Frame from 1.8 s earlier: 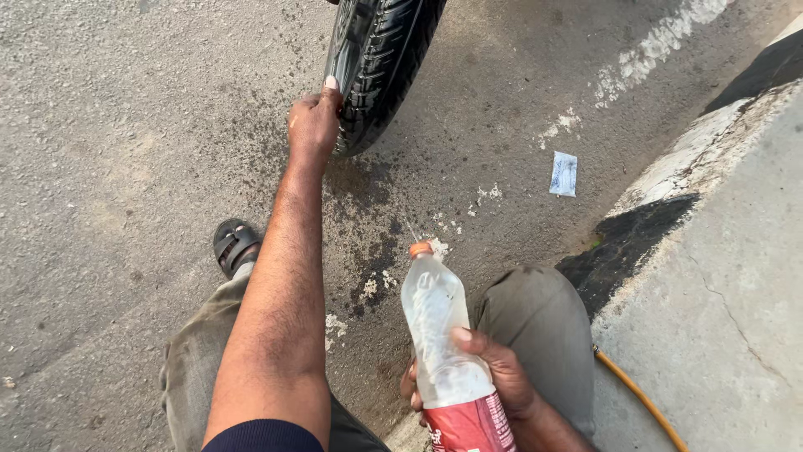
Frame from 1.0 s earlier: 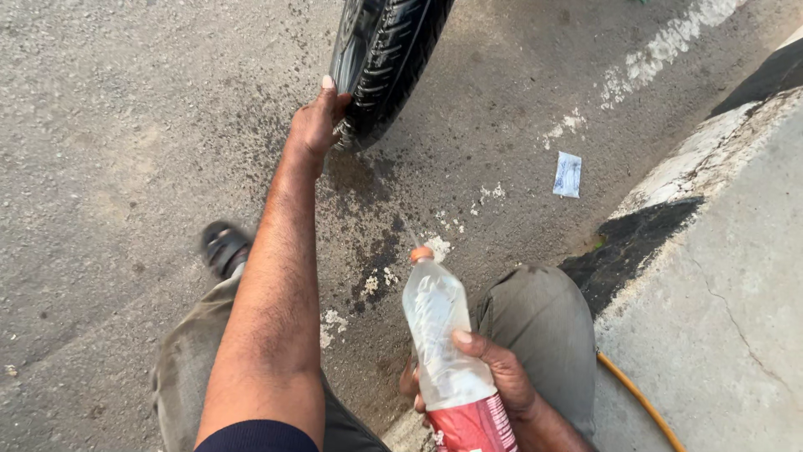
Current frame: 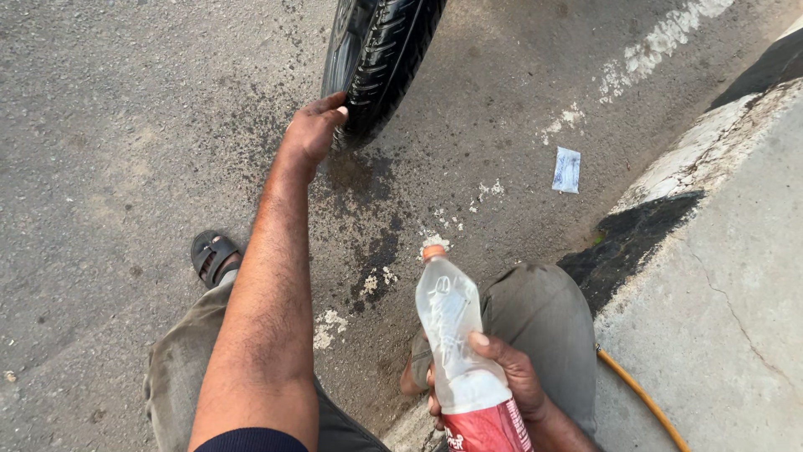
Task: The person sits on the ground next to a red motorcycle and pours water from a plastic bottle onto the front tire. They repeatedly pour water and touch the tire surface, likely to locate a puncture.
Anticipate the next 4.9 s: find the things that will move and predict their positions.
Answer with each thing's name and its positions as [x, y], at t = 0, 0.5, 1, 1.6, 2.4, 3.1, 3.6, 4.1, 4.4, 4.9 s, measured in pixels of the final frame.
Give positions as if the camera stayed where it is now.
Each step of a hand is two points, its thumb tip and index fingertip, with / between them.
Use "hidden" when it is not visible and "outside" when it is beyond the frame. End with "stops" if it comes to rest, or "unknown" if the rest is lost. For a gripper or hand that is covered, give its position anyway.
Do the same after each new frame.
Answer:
plastic water bottle with red label and orange cap: [465, 359] [457, 339] [450, 318] [455, 333] [457, 334] [489, 315] [481, 328] [471, 338] [473, 321] [482, 309]
motorcycle front wheel with black tire: [378, 58] [385, 31] [388, 30] [383, 37] [375, 34] [367, 42] [366, 46] [369, 44] [375, 53] [396, 34]
left hand: [344, 113]/[343, 95] [370, 141]/[336, 100] [385, 129]/[353, 103] [347, 95]/[345, 75] [329, 150]/[341, 94] [320, 151]/[330, 90] [320, 152]/[326, 94] [356, 140]/[317, 102] [372, 137]/[326, 106] [372, 77]/[354, 70]
right hand: [480, 334]/[432, 345] [477, 325]/[422, 331] [468, 296]/[416, 306] [473, 304]/[420, 318] [473, 305]/[415, 309] [513, 289]/[442, 285] [496, 302]/[437, 304] [488, 316]/[435, 322] [499, 289]/[433, 299] [514, 275]/[446, 280]

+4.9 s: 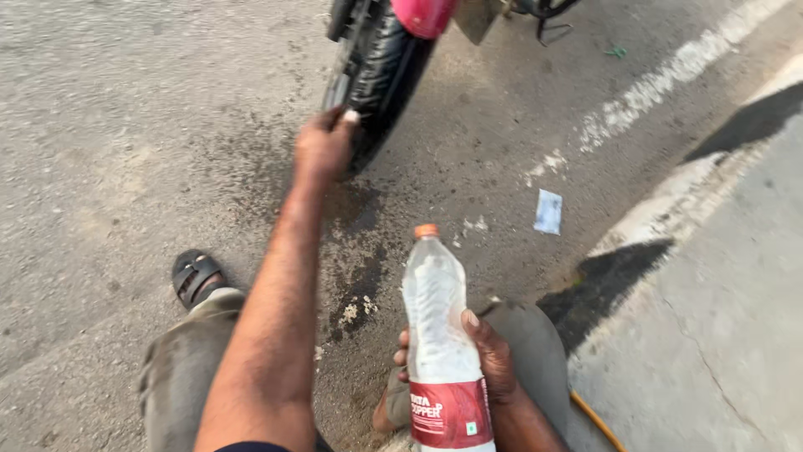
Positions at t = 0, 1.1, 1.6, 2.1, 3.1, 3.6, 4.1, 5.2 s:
plastic water bottle with red label and orange cap: [442, 345] [428, 359] [441, 356] [438, 366] [491, 252] [415, 333] [413, 320] [433, 350]
motorcycle front wheel with black tire: [379, 79] [375, 62] [372, 63] [375, 67] [380, 76] [376, 89] [366, 82] [384, 62]
left hand: [354, 117]/[339, 109] [331, 159]/[333, 119] [329, 171]/[336, 123] [331, 173]/[337, 124] [332, 180]/[333, 141] [367, 172]/[324, 138] [384, 99]/[341, 96] [326, 110]/[332, 115]
right hand: [472, 313]/[411, 314] [441, 337]/[396, 362] [456, 336]/[412, 345] [456, 349]/[412, 365] [491, 268]/[446, 227] [429, 313]/[400, 275] [430, 292]/[391, 286] [445, 325]/[394, 331]

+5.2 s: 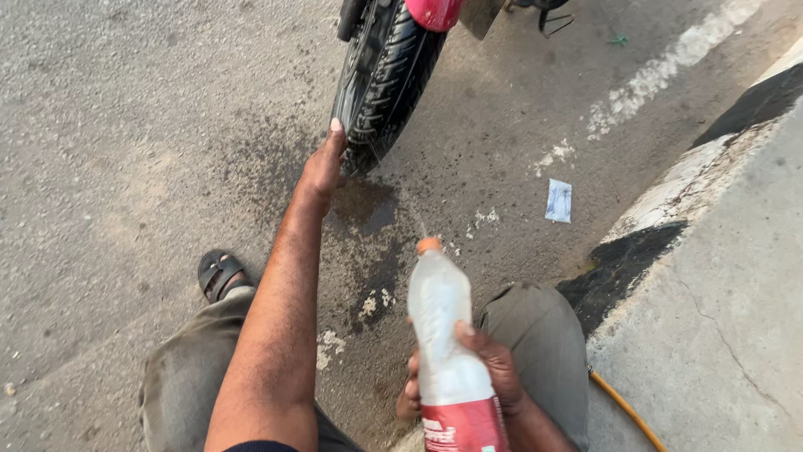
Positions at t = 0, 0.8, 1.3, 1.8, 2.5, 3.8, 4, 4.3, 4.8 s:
plastic water bottle with red label and orange cap: [452, 355] [455, 372] [452, 376] [465, 364] [453, 368] [452, 371] [459, 366] stops
motorcycle front wheel with black tire: [385, 80] [386, 89] [382, 94] [372, 97] [372, 100] [380, 108] [379, 104] [378, 103] [379, 91]
left hand: [333, 129]/[338, 134] [332, 128]/[334, 135] [331, 132]/[333, 135] [353, 168]/[334, 141] [374, 147]/[346, 137] [332, 196]/[346, 155] [342, 194]/[344, 156] [339, 198]/[344, 155] [341, 194]/[343, 149]
right hand: [461, 330]/[412, 339] [465, 344]/[418, 367] [466, 349]/[420, 369] [478, 354]/[423, 349] [466, 346]/[420, 347] [466, 351]/[424, 362] [469, 345]/[426, 356] stops

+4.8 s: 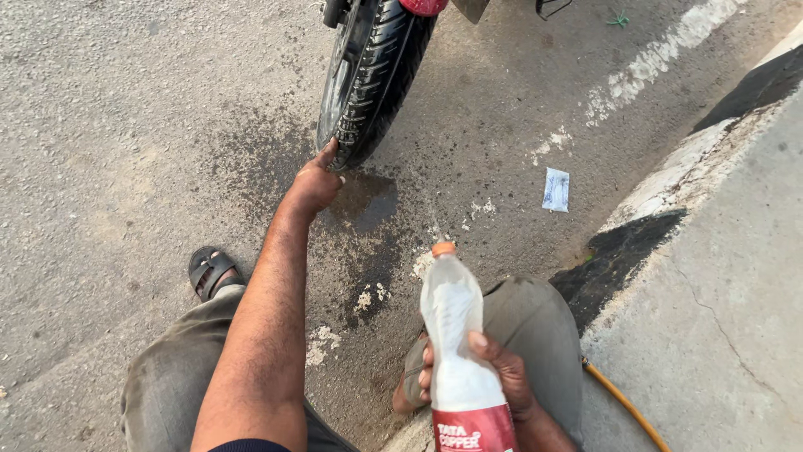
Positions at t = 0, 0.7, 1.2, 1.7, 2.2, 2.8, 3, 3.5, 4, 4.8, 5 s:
plastic water bottle with red label and orange cap: [462, 358] [450, 367] [458, 360] [467, 356] [477, 312] [559, 256] [476, 303] [435, 333] [433, 339] [439, 353] [458, 344]
left hand: [335, 185]/[336, 138] [338, 185]/[337, 139] [336, 185]/[338, 140] [345, 166]/[325, 140] [363, 163]/[325, 138] [338, 116]/[324, 105] [334, 141]/[323, 128] [346, 165]/[338, 128] [333, 169]/[340, 126] [326, 173]/[331, 131] [322, 177]/[331, 132]
right hand: [473, 340]/[429, 353] [466, 348]/[424, 369] [469, 342]/[425, 364] [476, 337]/[433, 352] [494, 299]/[453, 273] [574, 276]/[527, 223] [484, 302]/[461, 228] [449, 298]/[401, 312] [448, 300]/[407, 315] [450, 322]/[409, 341] [469, 326]/[421, 332]

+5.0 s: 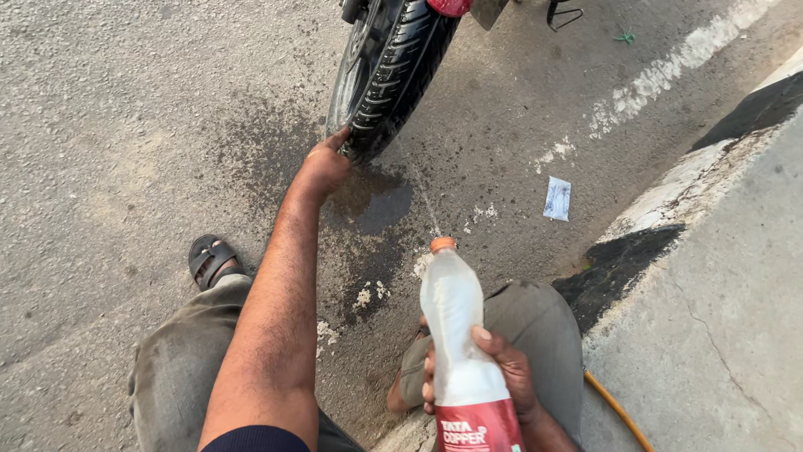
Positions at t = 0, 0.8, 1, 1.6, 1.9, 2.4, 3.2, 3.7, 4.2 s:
plastic water bottle with red label and orange cap: [464, 353] [462, 358] [483, 353] [455, 356] [450, 365] [451, 369] [465, 360] [469, 362] [456, 374]
left hand: [334, 173]/[345, 127] [332, 176]/[347, 127] [334, 175]/[348, 126] [343, 175]/[345, 130] [362, 167]/[337, 131] [386, 150]/[343, 136] [348, 156]/[357, 118] [344, 164]/[362, 117] [345, 163]/[363, 116]
right hand: [478, 335]/[427, 338] [477, 335]/[425, 334] [503, 330]/[442, 321] [474, 332]/[420, 331] [466, 346]/[421, 356] [471, 353]/[417, 355] [480, 346]/[423, 337] [486, 346]/[427, 338] [473, 355]/[422, 360]

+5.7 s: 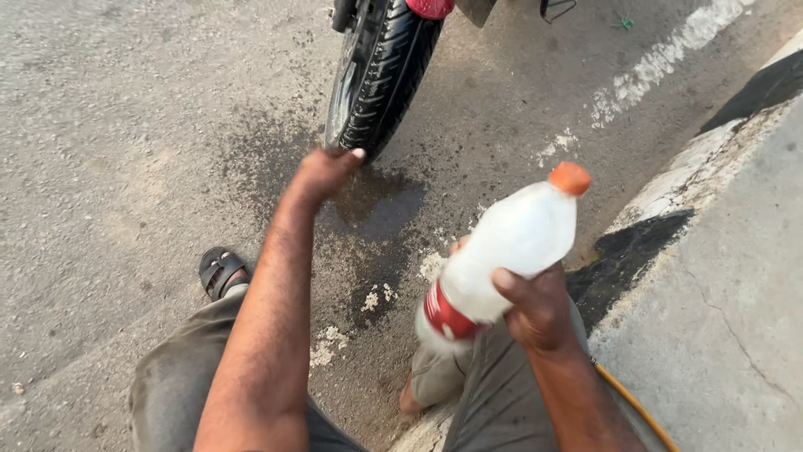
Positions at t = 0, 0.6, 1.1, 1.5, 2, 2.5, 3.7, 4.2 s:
plastic water bottle with red label and orange cap: [499, 260] [482, 240] [532, 232] [487, 305] [473, 285] [441, 258] [451, 285] [442, 326]
left hand: [362, 155]/[354, 162] [433, 219]/[450, 237] [384, 233]/[379, 243] [382, 226]/[379, 238] [384, 217]/[395, 241] [462, 266]/[453, 240] [346, 126]/[344, 144] [335, 114]/[350, 144]
right hand: [496, 276]/[488, 220] [488, 236]/[585, 164] [571, 165]/[574, 132] [506, 164]/[483, 155] [515, 151]/[492, 136] [458, 200]/[478, 141] [478, 245]/[425, 251] [453, 291]/[416, 304]

